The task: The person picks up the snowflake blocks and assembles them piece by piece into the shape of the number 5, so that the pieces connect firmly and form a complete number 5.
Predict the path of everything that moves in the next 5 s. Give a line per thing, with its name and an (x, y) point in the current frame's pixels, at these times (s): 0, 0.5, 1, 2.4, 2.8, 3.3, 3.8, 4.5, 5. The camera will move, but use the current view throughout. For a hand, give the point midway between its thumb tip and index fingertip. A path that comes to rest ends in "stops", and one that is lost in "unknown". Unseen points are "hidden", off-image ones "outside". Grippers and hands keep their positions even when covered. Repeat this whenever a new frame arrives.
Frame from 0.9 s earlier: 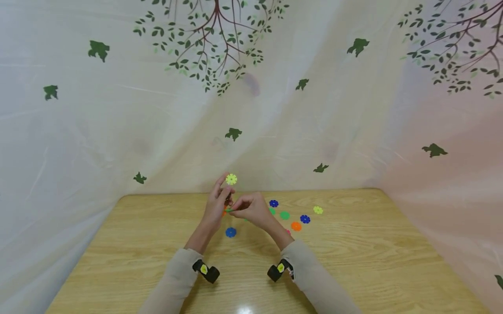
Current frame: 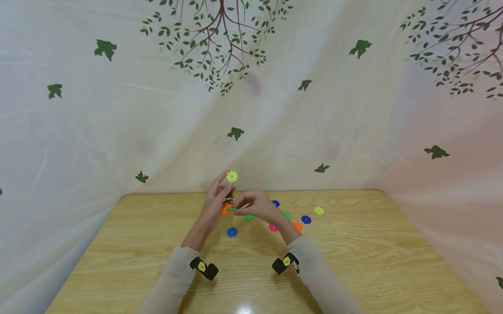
light blue snowflake block: (232, 232) (232, 232) (232, 232) (239, 234) (242, 234) (245, 221) (243, 209) (240, 206) (237, 208)
right hand: (234, 211) (241, 218) (239, 231) (239, 235) (241, 234) (244, 219) (243, 207) (240, 204) (239, 205)

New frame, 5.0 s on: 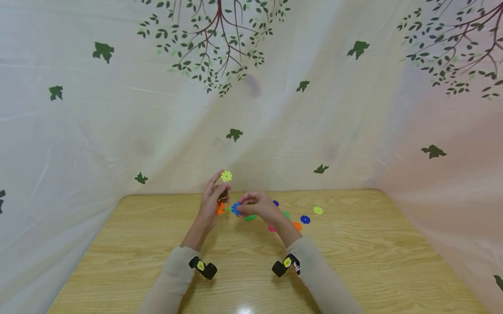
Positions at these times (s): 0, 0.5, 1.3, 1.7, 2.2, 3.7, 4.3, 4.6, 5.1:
green snowflake block: (228, 209) (225, 209) (225, 209) (225, 209) (225, 209) (228, 206) (236, 198) stops
light blue snowflake block: (237, 209) (234, 208) (233, 207) (234, 207) (235, 206) (236, 205) (244, 201) stops
left hand: (225, 176) (223, 176) (220, 176) (219, 175) (221, 175) (223, 173) (243, 194) (243, 200) (241, 200)
right hand: (238, 206) (235, 206) (236, 205) (236, 205) (236, 205) (237, 202) (245, 199) (246, 197) (258, 206)

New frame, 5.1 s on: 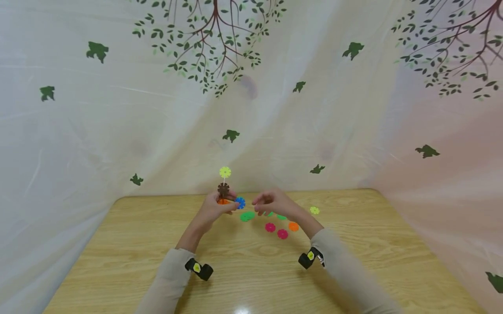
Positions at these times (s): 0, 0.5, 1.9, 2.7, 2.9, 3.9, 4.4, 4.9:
pink snowflake block: (283, 234) (283, 234) (281, 233) (259, 212) (251, 208) (246, 202) stops
right hand: (255, 207) (277, 226) (281, 231) (260, 212) (253, 207) (247, 203) stops

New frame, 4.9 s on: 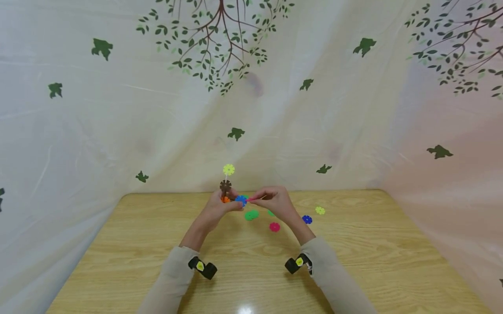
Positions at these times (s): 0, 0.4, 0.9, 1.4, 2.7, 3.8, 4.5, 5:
right hand: (251, 201) (250, 202) (250, 202) (251, 203) (252, 201) (274, 223) (274, 227) (275, 228)

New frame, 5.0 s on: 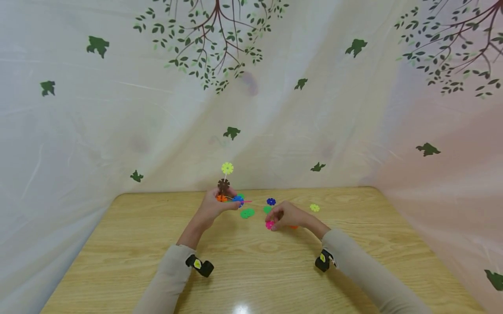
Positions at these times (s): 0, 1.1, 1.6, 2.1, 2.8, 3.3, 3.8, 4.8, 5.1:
pink snowflake block: (270, 224) (272, 224) (266, 217) (257, 198) stops
right hand: (270, 226) (272, 226) (266, 215) (258, 198) stops

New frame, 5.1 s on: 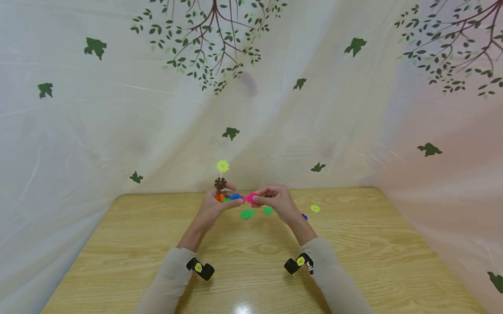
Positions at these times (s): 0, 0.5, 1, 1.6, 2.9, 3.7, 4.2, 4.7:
multicolored snowflake block assembly: (221, 184) (219, 184) (228, 169) (236, 167) (248, 175) (251, 177) stops
green snowflake block: (228, 199) (228, 198) (227, 184) (228, 181) (234, 183) (238, 184) stops
light blue snowflake block: (236, 198) (235, 196) (234, 189) (233, 187) (235, 191) (238, 192) stops
pink snowflake block: (253, 199) (252, 198) (248, 197) (244, 200) (238, 207) (239, 209) stops
left hand: (239, 195) (239, 193) (234, 183) (237, 183) (239, 195) stops
right hand: (255, 197) (254, 196) (250, 198) (244, 202) (274, 215) (293, 224) stops

